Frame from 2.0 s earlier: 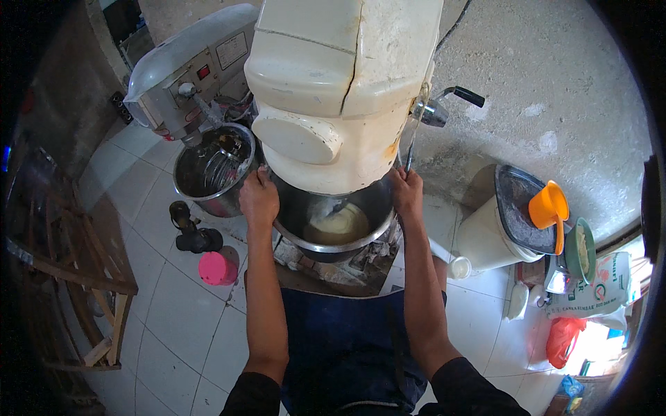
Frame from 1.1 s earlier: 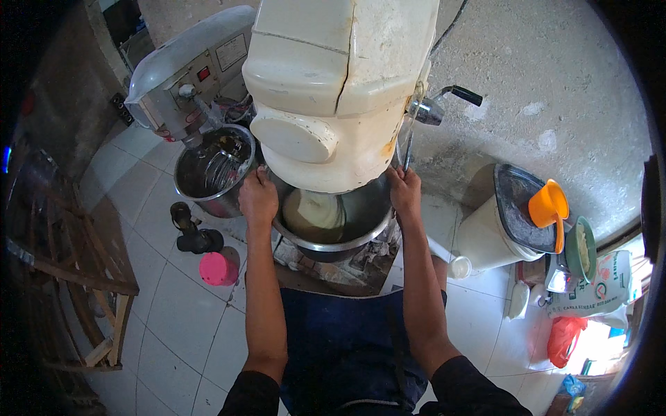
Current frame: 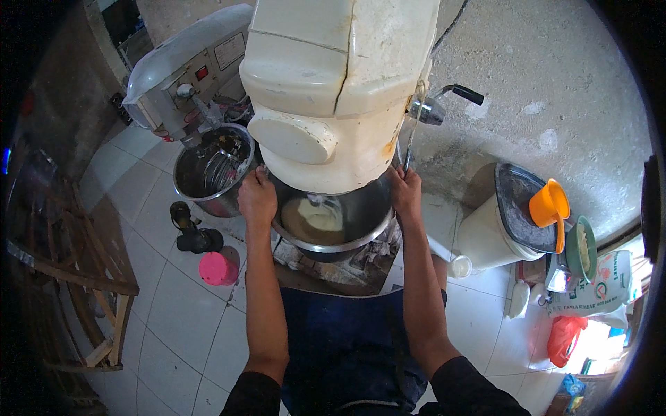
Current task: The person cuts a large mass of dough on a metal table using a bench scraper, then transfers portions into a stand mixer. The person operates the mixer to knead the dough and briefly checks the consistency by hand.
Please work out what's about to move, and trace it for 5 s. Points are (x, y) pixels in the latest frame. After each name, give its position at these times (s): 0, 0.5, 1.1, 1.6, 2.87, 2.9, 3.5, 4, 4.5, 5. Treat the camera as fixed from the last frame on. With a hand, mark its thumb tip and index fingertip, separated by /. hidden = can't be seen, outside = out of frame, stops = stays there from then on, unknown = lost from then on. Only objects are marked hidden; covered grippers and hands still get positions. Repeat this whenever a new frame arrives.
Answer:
thin metal scraper: (408, 152) (407, 152) (408, 152) (424, 159) (443, 128) (447, 129) (402, 155) (395, 153) (406, 149) (434, 103)
left hand: (261, 168)/(262, 174) (261, 168)/(262, 173) (262, 168)/(262, 174) (261, 167)/(262, 173) (263, 168)/(262, 174) (262, 167)/(261, 172) (304, 229)/(300, 225) (296, 232)/(291, 215) (292, 218)/(282, 198) (266, 166)/(246, 156)
right hand: (388, 167)/(399, 180) (389, 167)/(400, 181) (389, 166)/(400, 181) (409, 156)/(410, 174) (440, 122)/(427, 122) (437, 130)/(429, 133) (380, 175)/(395, 172) (378, 175)/(390, 172) (385, 169)/(399, 166) (415, 121)/(411, 99)

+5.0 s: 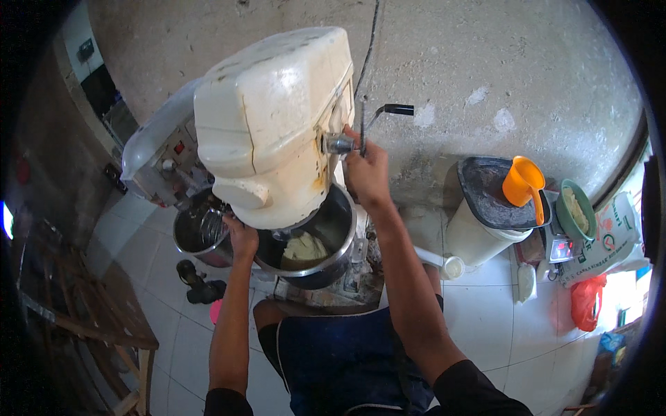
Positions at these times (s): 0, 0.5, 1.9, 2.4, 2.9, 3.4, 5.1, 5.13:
thin metal scraper: (363, 130) (385, 258) hidden hidden hidden hidden hidden hidden
left hand: (248, 216)/(230, 211) (245, 216)/(234, 213) (266, 225)/(251, 209) (260, 212)/(251, 204) (249, 209)/(242, 204) (246, 208)/(238, 204) (256, 218)/(250, 213) (256, 218)/(250, 213)
right hand: (349, 150)/(343, 132) (376, 270)/(375, 268) (337, 186)/(336, 178) (357, 195)/(360, 200) (348, 414)/(365, 406) outside (345, 184)/(347, 190) (345, 184)/(347, 190)

